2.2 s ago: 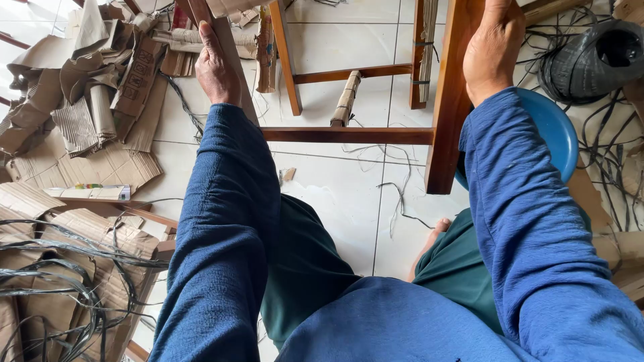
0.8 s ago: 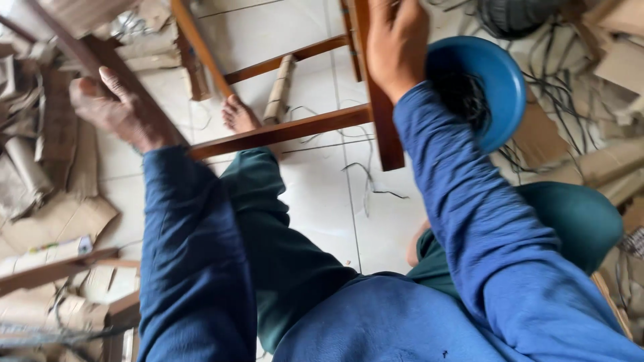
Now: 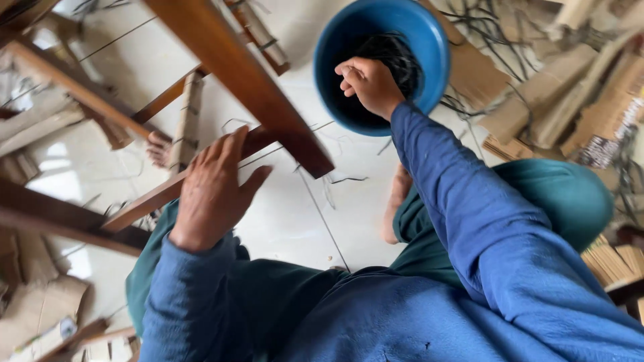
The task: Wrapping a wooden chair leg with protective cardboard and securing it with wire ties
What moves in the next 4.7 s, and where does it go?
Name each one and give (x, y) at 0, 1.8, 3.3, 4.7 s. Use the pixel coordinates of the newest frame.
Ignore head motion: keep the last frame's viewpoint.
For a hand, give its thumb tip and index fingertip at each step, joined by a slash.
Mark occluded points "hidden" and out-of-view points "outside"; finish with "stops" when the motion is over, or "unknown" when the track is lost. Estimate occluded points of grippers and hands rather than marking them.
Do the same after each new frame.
wooden chair: (186, 181) (154, 197) (158, 200) (216, 91)
plain folded cardboard strip: (538, 90) (462, 11) (244, 78) (522, 79)
left hand: (269, 169)/(247, 127) (230, 129)/(230, 110) (246, 70)/(238, 59) (258, 88)/(236, 76)
right hand: (349, 68)/(338, 72) (535, 50)/(526, 5) (267, 137)/(261, 71) (501, 104)/(510, 109)

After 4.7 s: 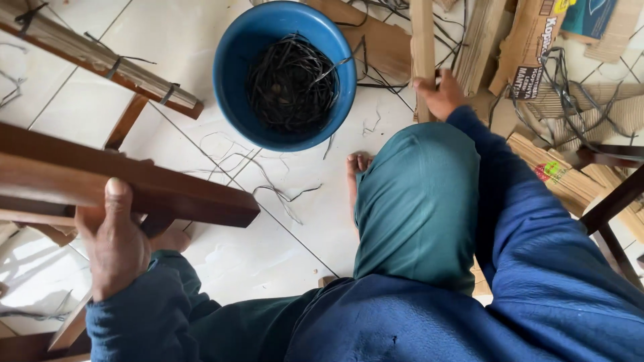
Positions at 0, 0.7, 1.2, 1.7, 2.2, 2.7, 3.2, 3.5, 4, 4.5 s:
wooden chair: (91, 191) (115, 208) (64, 191) (38, 348) outside (32, 361) outside outside outside outside
plain folded cardboard strip: (423, 50) (382, 75) stops
torn cardboard piece with printed side: (531, 45) (531, 45) outside (230, 54) (76, 180) (59, 191) (73, 200) (67, 209) (79, 195) (76, 202)
left hand: (117, 184)/(107, 167) (121, 199)/(119, 178) (119, 186)/(123, 190) (180, 224)/(161, 170) (151, 202)/(161, 195) (128, 198)/(160, 214) (42, 208)/(33, 186) (34, 219)/(56, 176) (82, 206)/(57, 155) (106, 205)/(70, 161)
right hand: (417, 77)/(430, 77) (512, 123)/(512, 113) (498, 36)/(504, 34) (315, 139)/(321, 144) (218, 217)/(187, 170) (102, 216)/(69, 156) (116, 221)/(98, 166) (111, 214)/(102, 183) (139, 218)/(141, 167) (130, 219)/(112, 170)

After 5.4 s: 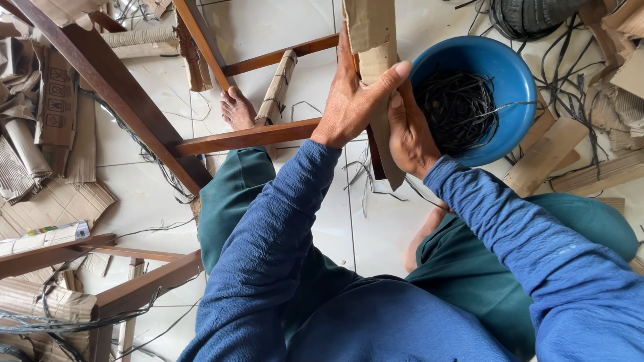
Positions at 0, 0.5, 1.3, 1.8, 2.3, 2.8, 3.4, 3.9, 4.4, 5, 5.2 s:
torn cardboard piece with printed side: (376, 65) (383, 71) (379, 64) (411, 65) (460, 101) (436, 100) (418, 74) (410, 75) (399, 75) (376, 61) (374, 61)
left hand: (402, 68)/(349, 14) (378, 50)/(362, 30) (387, 62)/(359, 47) (367, 94)/(332, 26) (427, 149)/(419, 143) (428, 190)/(445, 181) (366, 85)/(355, 61) (387, 86)/(384, 70) (373, 78)/(355, 96) (361, 58)/(342, 62) (359, 61)/(339, 27)
right hand: (396, 98)/(393, 64) (371, 99)/(392, 76) (371, 104)/(388, 79) (406, 135)/(434, 95) (502, 63)/(454, 58) (450, 79)/(464, 44) (412, 111)/(455, 35) (406, 111)/(451, 37) (426, 81)/(423, 47) (363, 64)/(381, 32) (378, 59)/(394, 12)

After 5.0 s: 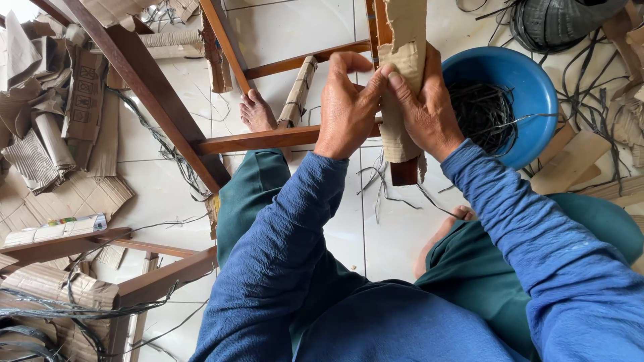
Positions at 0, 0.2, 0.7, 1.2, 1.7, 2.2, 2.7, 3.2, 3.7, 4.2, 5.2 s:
torn cardboard piece with printed side: (404, 70) (401, 70) (401, 68) (406, 66) (398, 66) (391, 70) (397, 72) (396, 77) (394, 76) (398, 83) (401, 84)
left hand: (389, 67)/(369, 70) (388, 71)/(367, 37) (394, 18)/(399, 15) (390, 8)/(406, 16) (408, 11)/(411, 11) (379, 19)/(400, 24) (377, 20)/(394, 27) (375, 23)/(388, 47) (351, 26)/(384, 27) (392, 43)/(385, 39) (405, 41)/(416, 51)
right hand: (392, 73)/(409, 42) (407, 69)/(423, 24) (409, 75)/(431, 29) (404, 73)/(430, 29) (410, 49)/(420, 4) (404, 60)/(429, 15) (386, 74)/(410, 50) (373, 88)/(412, 52) (376, 88)/(413, 52) (422, 69)/(410, 40) (421, 62)/(402, 56)

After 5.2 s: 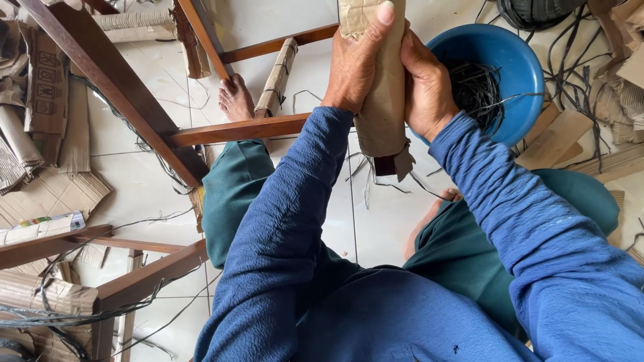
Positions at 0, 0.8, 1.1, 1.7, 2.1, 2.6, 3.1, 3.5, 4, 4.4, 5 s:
torn cardboard piece with printed side: (384, 60) (384, 63) (383, 64) (379, 63) (379, 61) (378, 61) (378, 54) (370, 35) (370, 46) stops
left hand: (388, 12)/(400, 24) (380, 10)/(388, 21) (382, 12)/(386, 18) (396, 30)/(399, 28) (398, 34)/(403, 26) (395, 25)/(403, 20) outside outside outside outside/(373, 10) outside/(361, 18)
right hand: (406, 36)/(385, 30) (366, 91)/(379, 70) (366, 87)/(378, 73) (409, 57)/(387, 57) (416, 46)/(374, 51) (410, 40)/(378, 41) (413, 46)/outside (362, 44)/outside (385, 35)/outside (390, 33)/outside (364, 74)/(406, 31)

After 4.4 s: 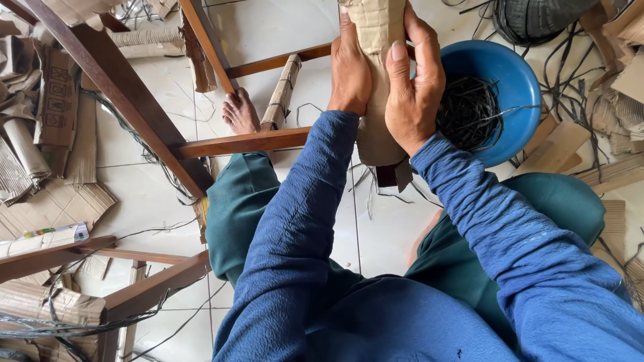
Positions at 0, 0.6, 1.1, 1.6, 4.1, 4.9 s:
wooden chair: (266, 141) (266, 141) (269, 140) (273, 139) (287, 126) (280, 124)
left hand: (341, 12)/(378, 26) (344, 15)/(367, 33) (328, 17)/(390, 19) (355, 44)/(328, 19) (361, 37)/(398, 53) (365, 40)/(384, 44)
right hand: (398, 47)/(407, 8) (372, 85)/(411, 45) (374, 90)/(386, 76) (376, 88)/(393, 68) (584, 77)/(582, 82) (455, 95)/(457, 95)

